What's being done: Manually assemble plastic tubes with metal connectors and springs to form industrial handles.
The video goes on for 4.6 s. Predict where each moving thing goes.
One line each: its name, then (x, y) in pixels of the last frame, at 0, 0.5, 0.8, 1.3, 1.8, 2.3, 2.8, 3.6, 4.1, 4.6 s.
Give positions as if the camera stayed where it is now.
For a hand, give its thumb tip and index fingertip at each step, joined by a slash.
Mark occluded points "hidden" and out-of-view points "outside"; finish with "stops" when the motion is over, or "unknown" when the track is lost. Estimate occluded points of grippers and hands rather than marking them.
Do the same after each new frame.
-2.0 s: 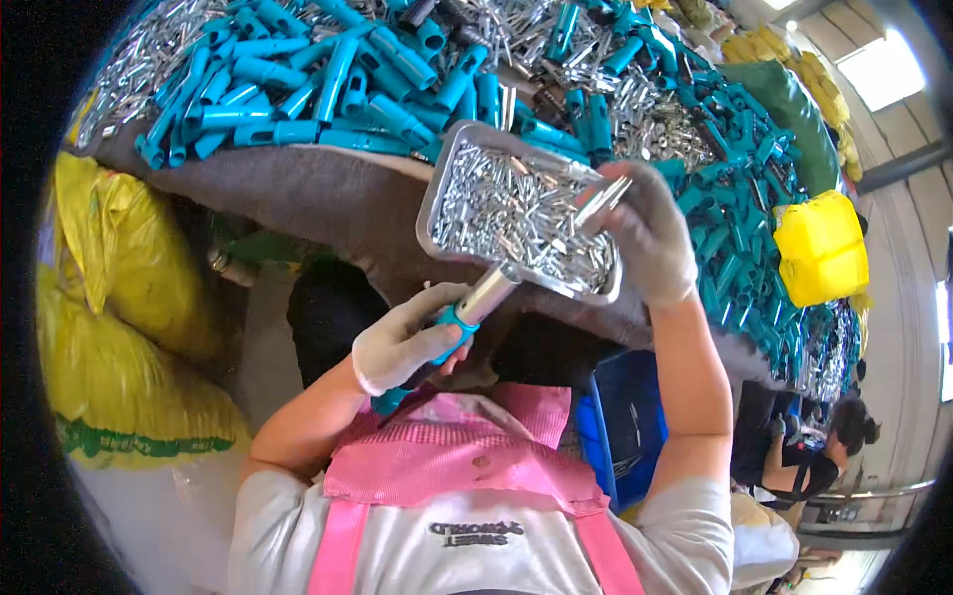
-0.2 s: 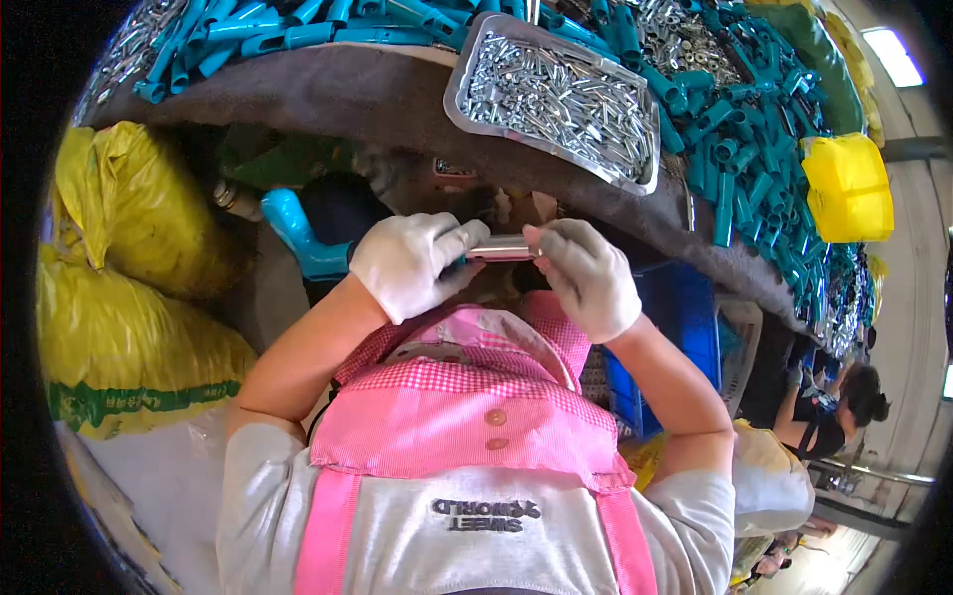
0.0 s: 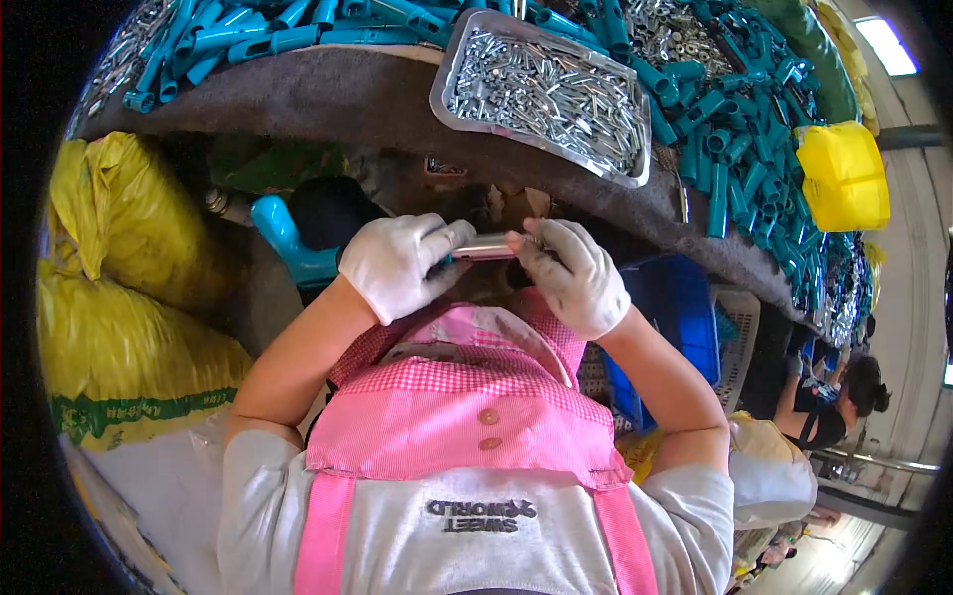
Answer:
teal curved handle with black grip and metal tube: (372, 259) (365, 264) (361, 266) (374, 278) (373, 277) (489, 288) (488, 323) hidden hidden (548, 288)
short stepped metal connector: (524, 244) (515, 247) (516, 255) (531, 263) (523, 246) hidden hidden hidden hidden hidden
left hand: (457, 270)/(465, 240) (448, 272)/(454, 240) (446, 276)/(452, 245) (449, 286)/(457, 255) (452, 272)/(450, 245) (451, 252)/(459, 258) (479, 318)/(473, 314) (486, 250)/(472, 256) (464, 252)/(452, 259) (411, 221)/(419, 211)
right hand: (537, 253)/(522, 221) (524, 259)/(506, 230) (518, 258)/(502, 236) (536, 264)/(514, 231) (515, 256)/(507, 240) (497, 323)/(506, 289) (487, 328)/(492, 298) (477, 297)/(485, 295) (468, 295)/(471, 299) (551, 330)/(562, 295)

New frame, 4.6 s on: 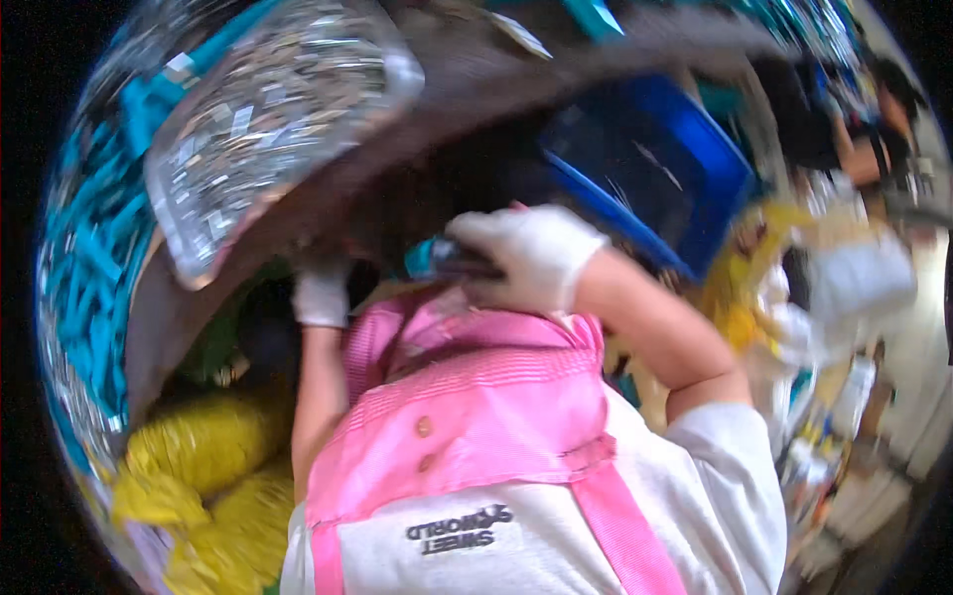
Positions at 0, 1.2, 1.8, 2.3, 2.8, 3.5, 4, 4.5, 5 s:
teal curved handle with black grip and metal tube: (444, 259) (509, 415) hidden hidden hidden hidden hidden hidden hidden
teal plastic tube: hidden hidden hidden (336, 262) (339, 258) (343, 254) (361, 317) (369, 323) (209, 328)
left hand: (330, 268)/(330, 252) (307, 226)/(319, 189) (281, 227)/(268, 195) (337, 275)/(330, 276) (399, 241)/(383, 241) (350, 259)/(345, 267) (365, 307)/(367, 307) (364, 356)/(352, 350) (221, 329)/(203, 310)
right hand: (479, 299)/(468, 249) (517, 399)/(509, 402) (586, 389)/(578, 392) (487, 146)/(484, 99) (666, 127)/(700, 101) (414, 71)/(432, 20) (478, 84)/(526, 42) (422, 159)/(441, 103) (279, 335)/(222, 288)

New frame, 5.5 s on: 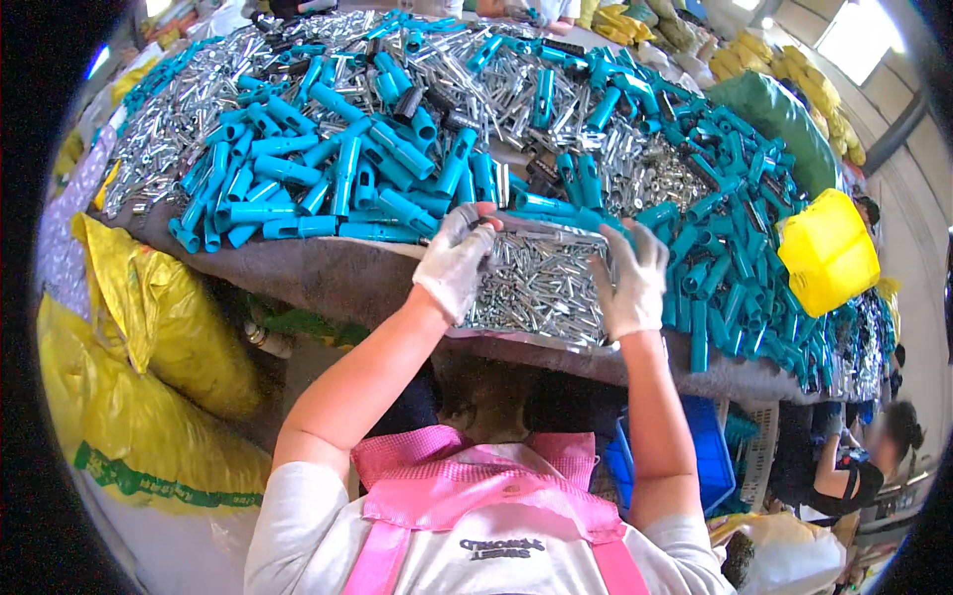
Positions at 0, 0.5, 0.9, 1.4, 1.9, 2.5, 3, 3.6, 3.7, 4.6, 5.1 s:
slotted metal tube: (502, 184) (491, 197) (480, 209) (465, 227) (517, 357) (548, 390) (561, 406) (578, 442) (584, 441) (543, 430) (539, 427)
slim metal insert rod: hidden hidden hidden (565, 170) (562, 393) (574, 420) (561, 434) hidden hidden hidden hidden
left hand: (490, 227)/(491, 212) (498, 196)/(509, 190) (500, 183)/(498, 178) (445, 204)/(461, 202) (502, 344)/(512, 335) (529, 363)/(537, 352) (561, 382)/(565, 370) (592, 430)/(596, 426) (591, 432)/(594, 429) (548, 421)/(551, 421) (545, 419)/(548, 418)
right hand: (588, 263)/(600, 226) (595, 253)/(597, 237) (567, 144)/(564, 132) (574, 187)/(563, 157) (548, 403)/(557, 340) (589, 411)/(586, 386) (574, 415)/(561, 410) (614, 414)/(595, 410) (617, 419)/(602, 412) (647, 501)/(649, 494) (622, 506)/(623, 501)

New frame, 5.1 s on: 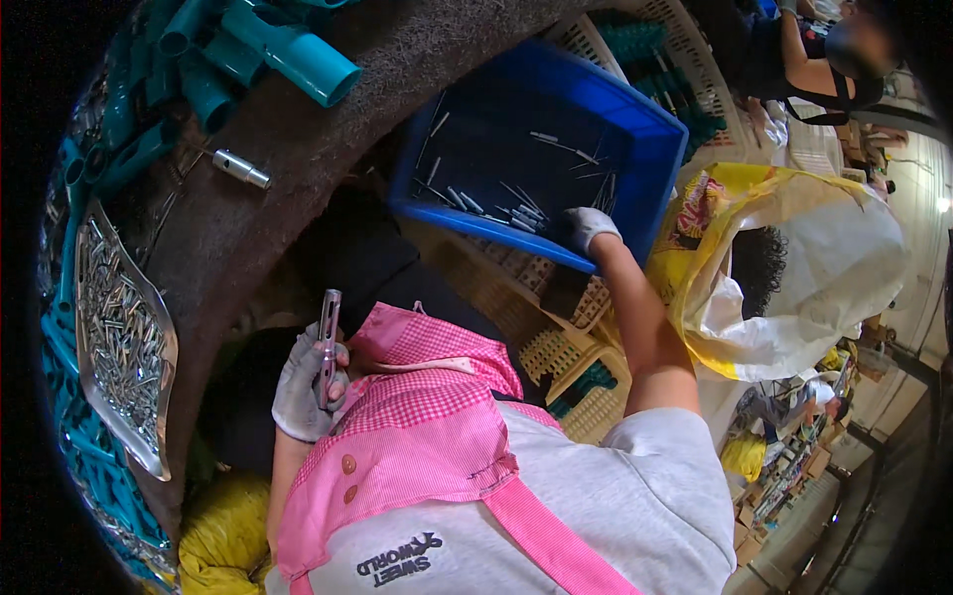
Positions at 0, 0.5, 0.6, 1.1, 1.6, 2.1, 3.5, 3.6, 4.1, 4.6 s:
slotted metal tube: (326, 348) (326, 352) (330, 355) (279, 408) (224, 444) (224, 482) (292, 457) (291, 457) (292, 461) (300, 454)
thin metal rod with cylindrical end: hidden (560, 203) (554, 185) (312, 313) (267, 418) (269, 442) (298, 406) (297, 402) (287, 410) (289, 416)
left hand: (316, 343)/(326, 322) (313, 348)/(324, 327) (318, 351)/(329, 329) (274, 422)/(273, 379) (232, 454)/(209, 423) (247, 496)/(221, 469) (289, 463)/(294, 429) (287, 462)/(292, 427) (283, 466)/(286, 427) (289, 457)/(294, 418)
right hand: (563, 232)/(562, 221) (559, 209)/(556, 198) (556, 206)/(549, 195) (368, 335)/(352, 326) (297, 429)/(287, 408) (289, 449)/(279, 430) (316, 421)/(303, 405) (311, 418)/(300, 401) (289, 416)/(284, 398) (277, 406)/(283, 398)

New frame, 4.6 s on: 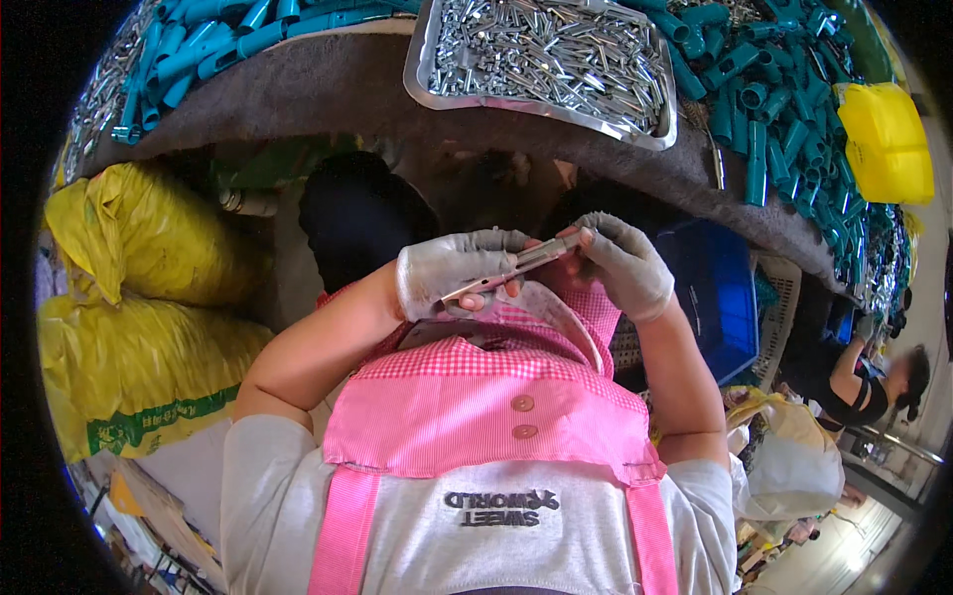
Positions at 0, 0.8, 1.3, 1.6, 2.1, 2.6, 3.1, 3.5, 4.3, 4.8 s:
slotted metal tube: (500, 272) (486, 282) (482, 272) (435, 243) (423, 220) (461, 248) (408, 185) (486, 184) (445, 260) (456, 264)
teal slotted plastic sleeve: hidden hidden hidden hidden hidden hidden outside (606, 102) (525, 236) (498, 251)
left hand: (512, 262)/(533, 251) (490, 267)/(513, 261) (482, 255)/(502, 248) (428, 241)/(446, 217) (418, 210)/(426, 197) (467, 239)/(470, 226) (398, 181)/(408, 172) (481, 180)/(480, 176) (462, 222)/(472, 242) (493, 222)/(502, 233)
right hand: (583, 234)/(563, 235) (562, 240)/(549, 230) (546, 222)/(530, 226) (610, 96)/(625, 70) (598, 111)/(577, 69) (497, 228)/(470, 195) (674, 2)/outside (606, 106)/(578, 93) (561, 185)/(545, 215) (540, 188)/(519, 214)

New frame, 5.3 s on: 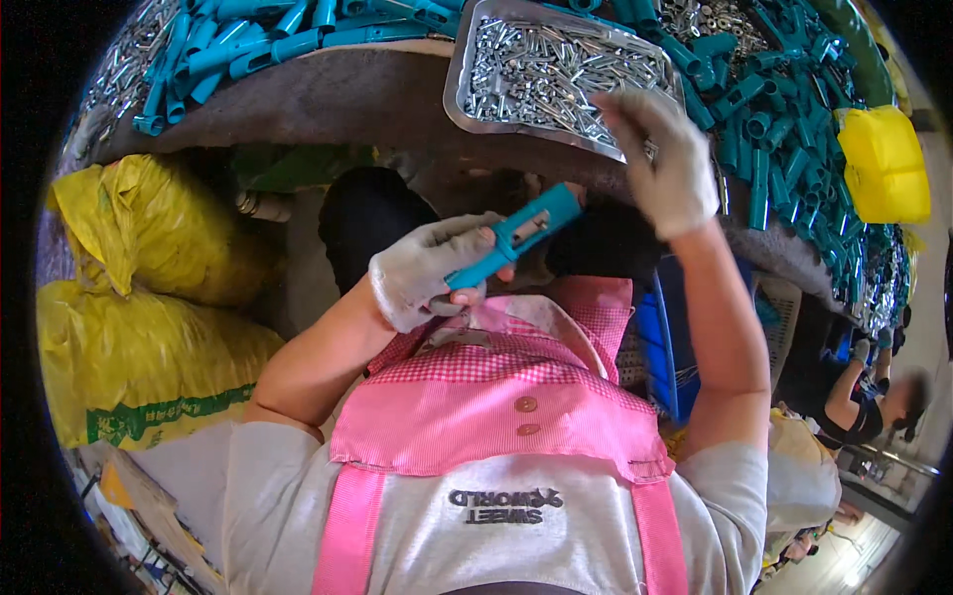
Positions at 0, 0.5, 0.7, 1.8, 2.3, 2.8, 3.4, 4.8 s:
slotted metal tube: (488, 260) (484, 218) (478, 226) (445, 264) (433, 246) (449, 248) hidden (426, 232)
teal slotted plastic sleeve: (514, 237) (505, 195) (515, 208) (450, 181) (445, 161) (470, 162) (475, 167) (420, 151)
small metal pin: hidden (586, 147) (528, 201) (452, 189) (457, 173) (462, 156) (461, 185) hidden
small metal fastener: hidden hidden hidden hidden (505, 82) (487, 174) (489, 190) hidden
left hand: (488, 233)/(507, 234) (481, 196)/(502, 211) (492, 205)/(512, 213) (441, 197)/(454, 185) (425, 154)/(462, 165) (445, 156)/(477, 164) (480, 195)/(479, 166) (397, 139)/(427, 142)
right hand: (604, 129)/(593, 115) (599, 155)/(598, 143) (537, 214)/(542, 198) (514, 129)/(513, 108) (517, 94)/(516, 79) (496, 174)/(499, 162) (482, 189)/(501, 186) (512, 75)/(509, 63)

